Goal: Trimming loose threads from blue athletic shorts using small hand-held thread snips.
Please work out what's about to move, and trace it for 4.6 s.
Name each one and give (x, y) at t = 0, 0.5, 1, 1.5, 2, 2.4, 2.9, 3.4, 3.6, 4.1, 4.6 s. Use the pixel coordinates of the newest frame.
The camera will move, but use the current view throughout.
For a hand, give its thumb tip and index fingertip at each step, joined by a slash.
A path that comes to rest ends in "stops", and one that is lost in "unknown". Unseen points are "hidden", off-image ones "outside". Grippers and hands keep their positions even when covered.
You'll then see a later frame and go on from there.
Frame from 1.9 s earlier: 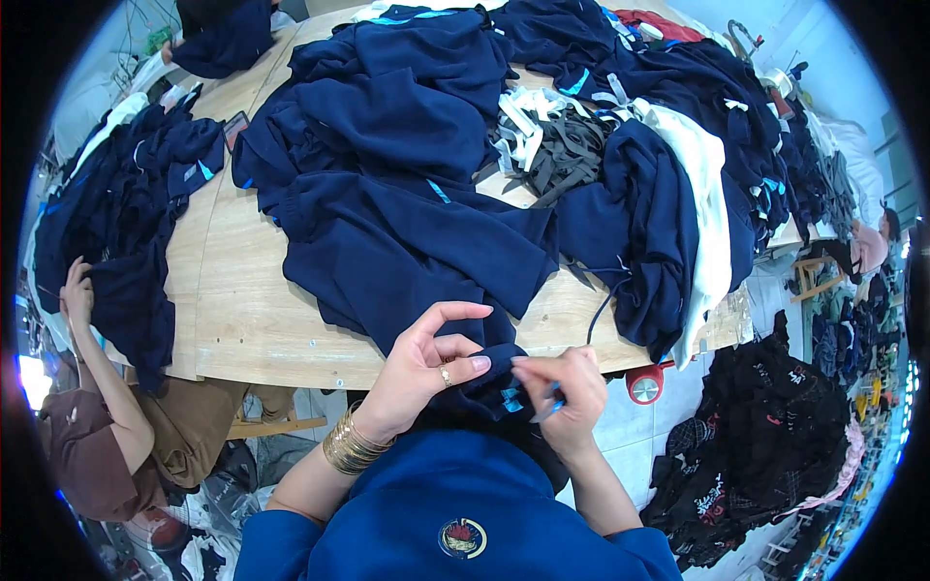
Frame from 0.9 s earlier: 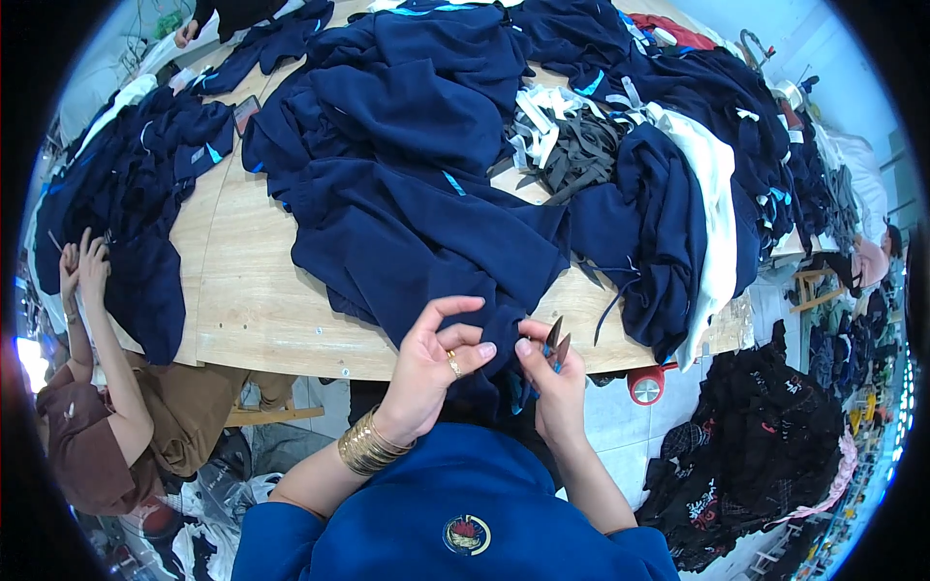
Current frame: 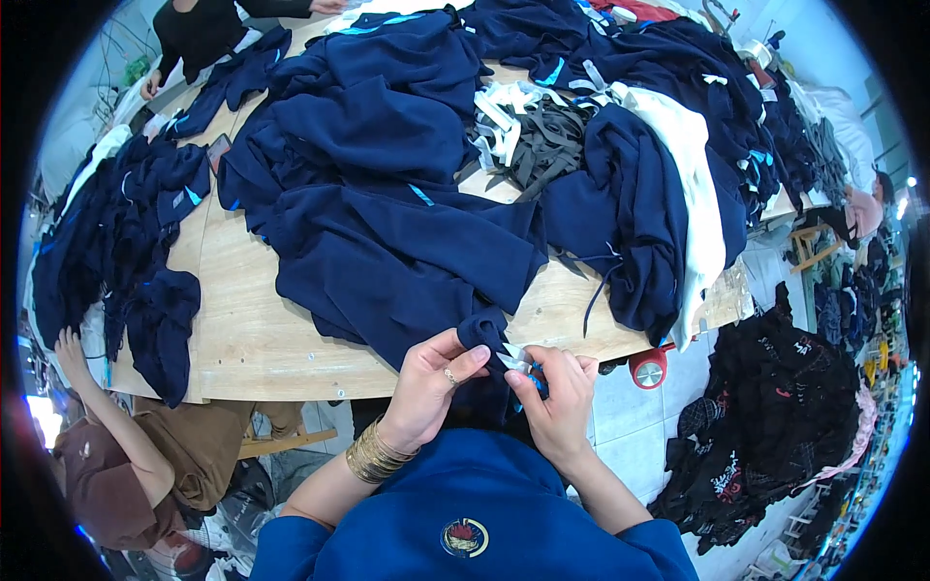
blue-handled thread snips: (527, 369) (525, 364) (525, 364) (526, 364) (537, 357) (550, 354) (581, 342) (518, 358) (518, 360) (531, 347) (515, 368)
left hand: (483, 352)/(493, 335) (483, 349)/(491, 334) (477, 344)/(488, 336) (483, 348)/(493, 336) (481, 352)/(491, 339) (474, 354)/(479, 340) (472, 370)/(478, 350) stops
right hand: (506, 374)/(526, 357) (506, 366)/(527, 353) (505, 366)/(526, 351) (507, 367)/(526, 355) (527, 359)/(537, 350) (508, 352)/(520, 321) (546, 325)/(544, 326) (493, 372)/(521, 343) (494, 372)/(520, 347) (507, 356)/(531, 343) (486, 379)/(516, 344)

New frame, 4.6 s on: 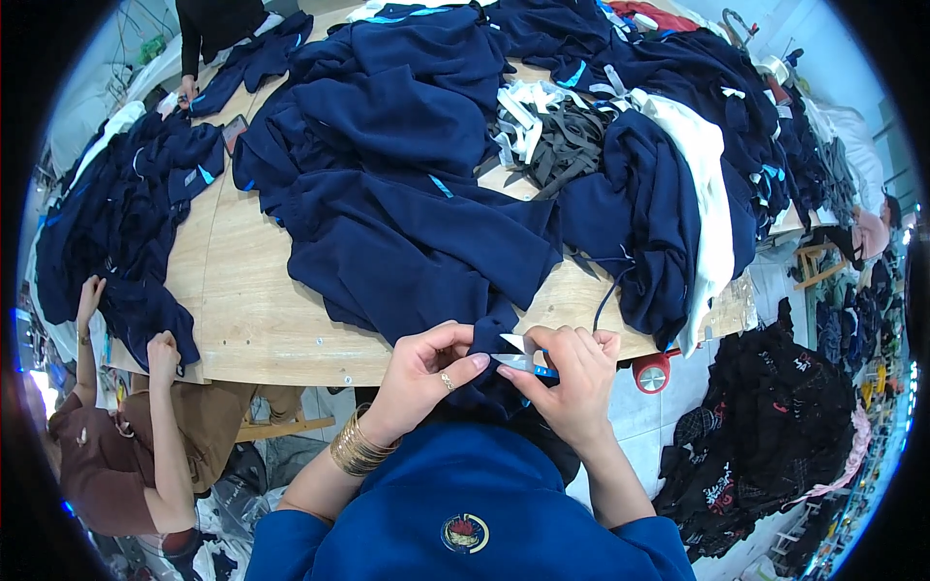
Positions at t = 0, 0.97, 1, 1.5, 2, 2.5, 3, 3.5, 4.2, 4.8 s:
navy shorts with light blue stripes: (420, 261) (427, 261) (428, 264) (393, 258) (399, 254) (391, 256) (393, 261) (397, 270) (431, 272) (445, 287)
blue-handled thread snips: (530, 362) (520, 326) (527, 323) (598, 279) (585, 296) (562, 315) (558, 321) (598, 310) (585, 266) (574, 192)
left hand: (486, 361)/(492, 342) (435, 310)/(440, 308) (413, 301)/(421, 297) (288, 283)/(299, 265) (327, 296)/(321, 275) (382, 348)/(386, 343) (386, 347)/(389, 353) (474, 416)/(482, 398) (316, 241)/(301, 219) (433, 262)/(440, 250)
right hand: (501, 371)/(533, 338) (493, 342)/(498, 322) (504, 328)/(508, 308) (579, 271)/(574, 284) (556, 289)/(553, 286) (551, 300)/(554, 305) (549, 307)/(548, 309) (592, 305)/(586, 296) (573, 273)/(572, 250) (528, 215)/(541, 210)

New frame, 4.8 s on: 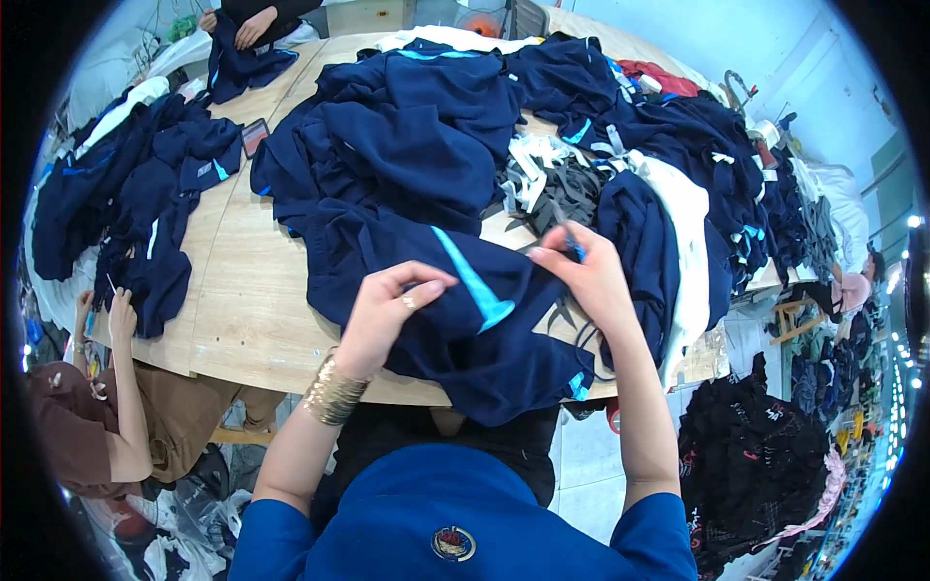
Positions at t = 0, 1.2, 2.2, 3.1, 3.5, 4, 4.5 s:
navy shorts with light blue stripes: (450, 312) (428, 308) (441, 304) (431, 302) (432, 304) (436, 309) (443, 324)
blue-handled thread snips: (573, 241) (574, 354) (599, 350) (511, 371) (513, 371) (568, 345) (547, 314)
left hand: (443, 289)/(450, 279) (432, 329)/(442, 324) (440, 336)/(444, 329) (474, 353)/(469, 340) (477, 355)/(474, 342) (447, 341)/(442, 326) (468, 309)/(479, 286)
right hand: (531, 257)/(542, 253) (552, 359)/(559, 352) (573, 345)/(575, 338) (494, 370)/(513, 362) (497, 369)/(514, 363) (553, 344)/(559, 340) (529, 316)/(532, 317)

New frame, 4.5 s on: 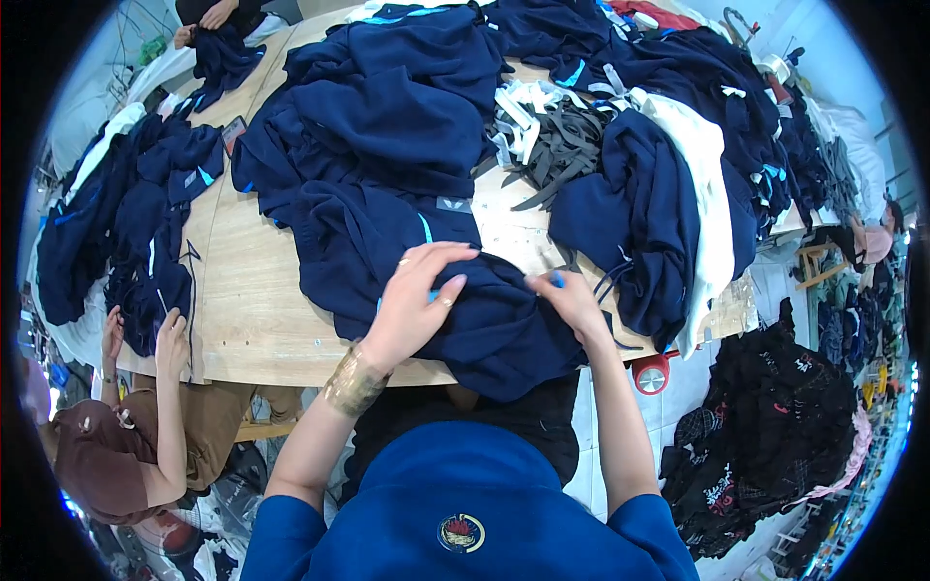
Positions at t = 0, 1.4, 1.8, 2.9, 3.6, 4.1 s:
navy shorts with light blue stripes: (443, 298) (404, 291) (407, 289) stops
blue-handled thread snips: (554, 276) (521, 301) (517, 360) (505, 357) (535, 329) (531, 338)
left hand: (459, 283)/(469, 257) (450, 337)/(446, 296) (450, 330)/(439, 285) (454, 336)/(444, 290) (459, 335)/(456, 294) (458, 326)/(451, 287)
right hand: (534, 279)/(539, 280) (487, 312)/(493, 301) (489, 364)/(509, 340) (485, 361)/(504, 344) (497, 339)/(505, 344) (496, 345)/(522, 319)

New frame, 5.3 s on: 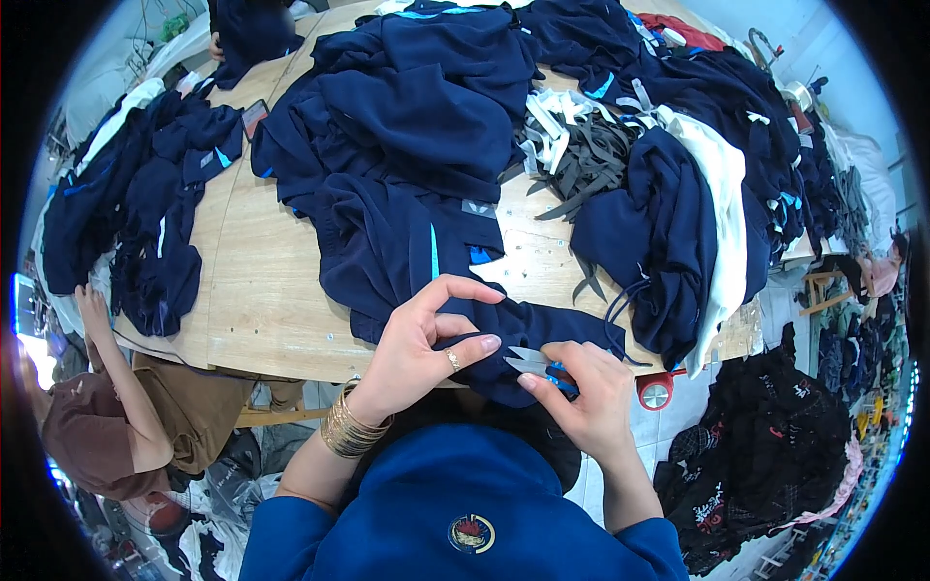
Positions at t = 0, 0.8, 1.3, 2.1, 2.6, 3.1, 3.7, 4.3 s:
navy shorts with light blue stripes: (439, 288) (443, 287) (444, 287) (443, 293) (449, 288) (436, 300) (447, 259) (491, 325)
blue-handled thread snips: (545, 369) (544, 366) (562, 358) (621, 322) (480, 342) (714, 332) (726, 262) (684, 338)
left hand: (493, 344)/(490, 297) (495, 341)/(483, 289) (493, 343)/(481, 290) (365, 323)/(367, 306) (332, 231)/(326, 223) (342, 337)/(352, 312) (278, 226)/(294, 205) (388, 367)/(390, 334)
right hand: (523, 377)/(546, 359) (522, 370)/(549, 356) (536, 359)/(558, 351) (605, 315)/(616, 300) (484, 333)/(488, 315) (702, 305)/(699, 305) (694, 230)/(697, 231) (672, 345)/(671, 334)

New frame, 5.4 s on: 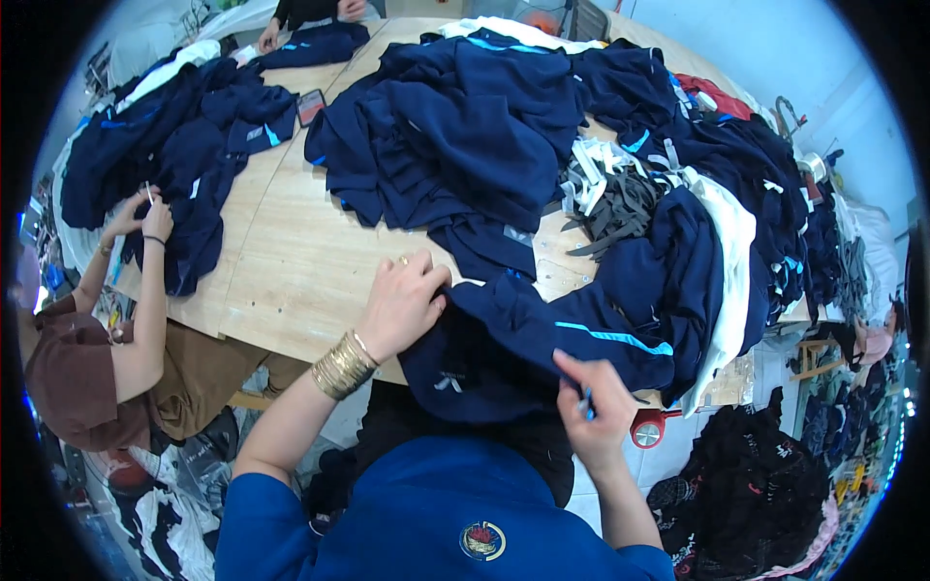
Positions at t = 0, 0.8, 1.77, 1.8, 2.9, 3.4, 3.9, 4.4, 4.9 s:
navy shorts with light blue stripes: (523, 346) (560, 353) (575, 346) (575, 346) (570, 323) (576, 312) (571, 326) (510, 290) (503, 303)
blue-handled thread snips: (584, 399) (579, 407) (566, 387) (565, 387) (674, 300) (785, 300) (794, 282) (635, 354) (601, 365)
left hand: (435, 294)/(445, 277) (504, 356)/(486, 293) (526, 380)/(505, 301) (526, 380)/(505, 301) (505, 245)/(497, 245) (448, 166)/(439, 196) (436, 238)/(445, 213) (417, 315)/(412, 296) (428, 329)/(415, 301)
right hand: (565, 387)/(560, 355) (547, 406)/(563, 370) (550, 395)/(569, 376) (550, 395)/(569, 376) (675, 312)/(682, 291) (755, 322)/(754, 301) (768, 306)/(765, 277) (614, 345)/(626, 357) (588, 354)/(599, 361)

